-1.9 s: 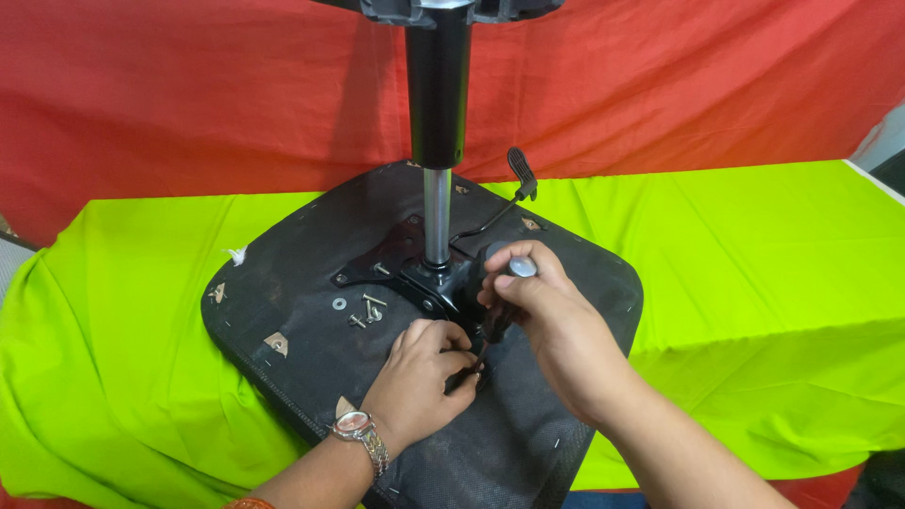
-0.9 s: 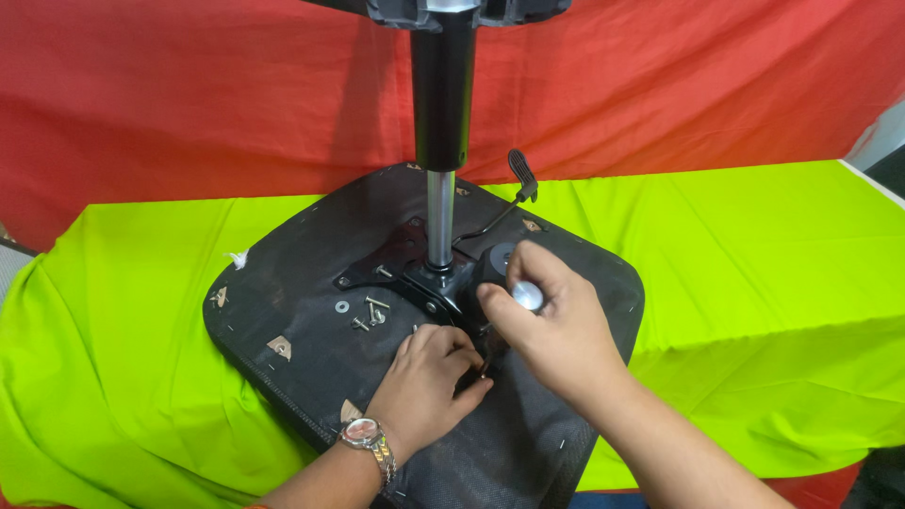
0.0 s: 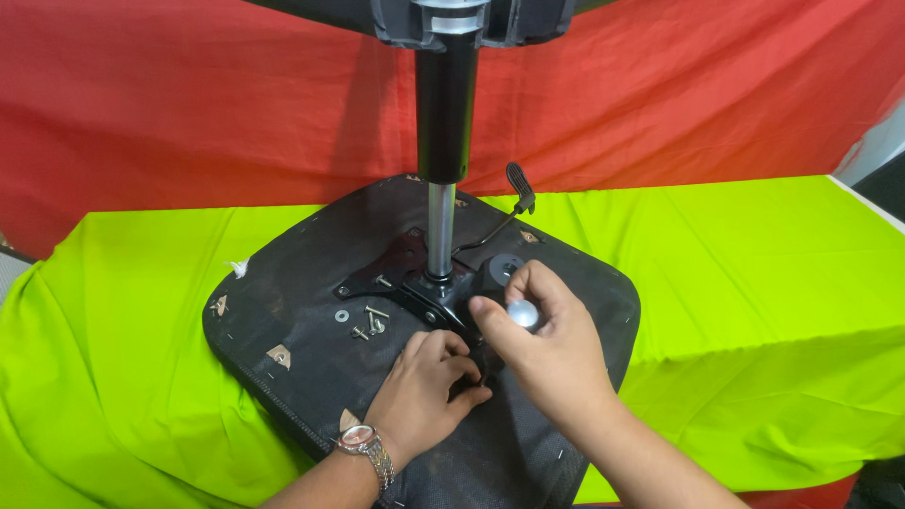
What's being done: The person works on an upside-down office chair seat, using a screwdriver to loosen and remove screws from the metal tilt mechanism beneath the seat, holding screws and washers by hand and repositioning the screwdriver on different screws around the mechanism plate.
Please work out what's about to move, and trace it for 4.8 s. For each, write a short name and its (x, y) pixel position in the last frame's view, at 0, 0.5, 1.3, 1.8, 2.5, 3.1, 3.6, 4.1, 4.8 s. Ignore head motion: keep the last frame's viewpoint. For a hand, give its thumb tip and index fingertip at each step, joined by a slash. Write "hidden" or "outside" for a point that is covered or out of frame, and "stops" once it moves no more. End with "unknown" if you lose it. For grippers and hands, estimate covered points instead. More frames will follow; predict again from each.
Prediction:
right hand: (481, 304)/(512, 315) (510, 271)/(491, 285) (493, 272)/(503, 286) (501, 295)/(530, 311) (492, 297)/(532, 306) (536, 266)/(510, 276) (509, 284)/(507, 286) (491, 298)/(516, 296) (536, 265)/(515, 268)

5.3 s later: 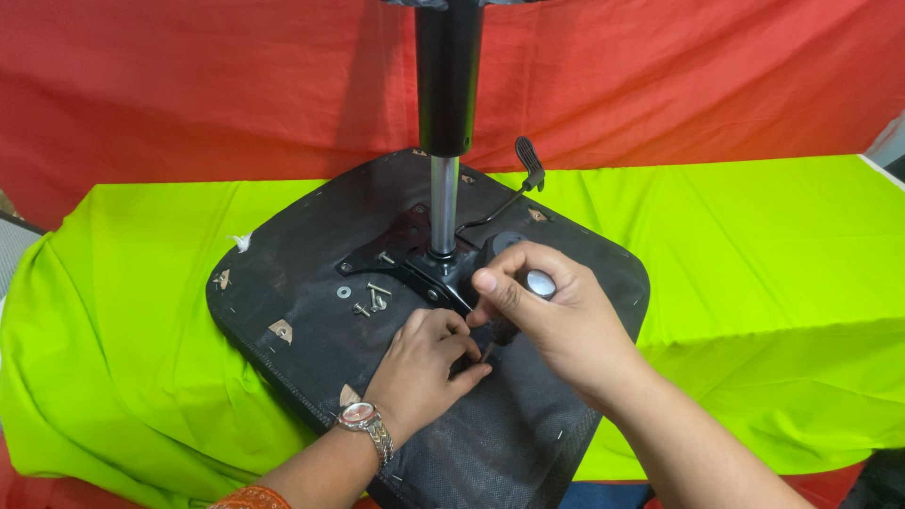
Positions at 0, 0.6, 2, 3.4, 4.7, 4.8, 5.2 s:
screwdriver with dark red handle and silver cap: (525, 301) (527, 296) (518, 291) (519, 308) (521, 322) (524, 318) (521, 326)
right hand: (488, 284)/(492, 297) (492, 287)/(514, 286) (491, 283)/(505, 283) (532, 261)/(516, 271) (525, 322)/(552, 295) (520, 300)/(562, 291) (534, 321)/(549, 303)

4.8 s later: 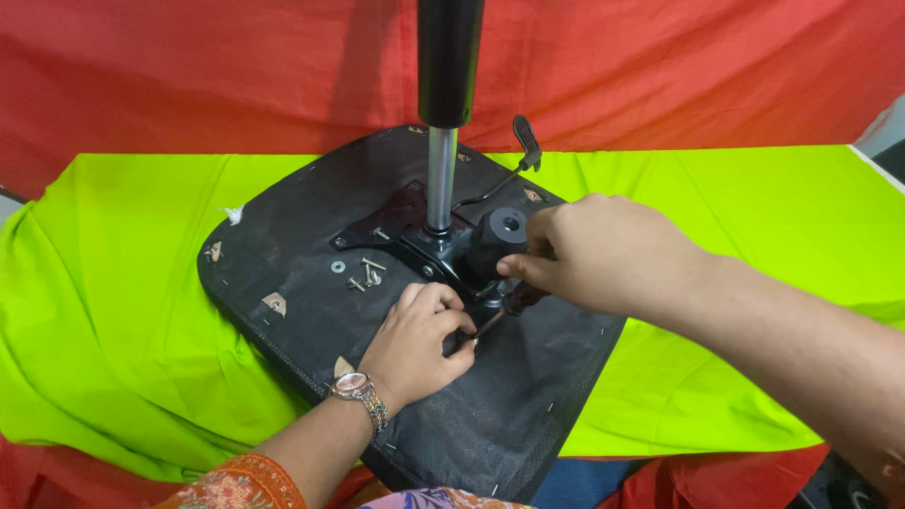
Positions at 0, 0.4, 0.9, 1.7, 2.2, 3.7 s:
screwdriver with dark red handle and silver cap: (520, 297) (517, 305) (491, 283) (476, 298) (471, 278) (502, 294)
right hand: (517, 279)/(559, 271) (530, 300)/(545, 283) (479, 260)/(515, 256) (452, 314)/(453, 269) (461, 294)/(453, 259) (516, 297)/(531, 278)

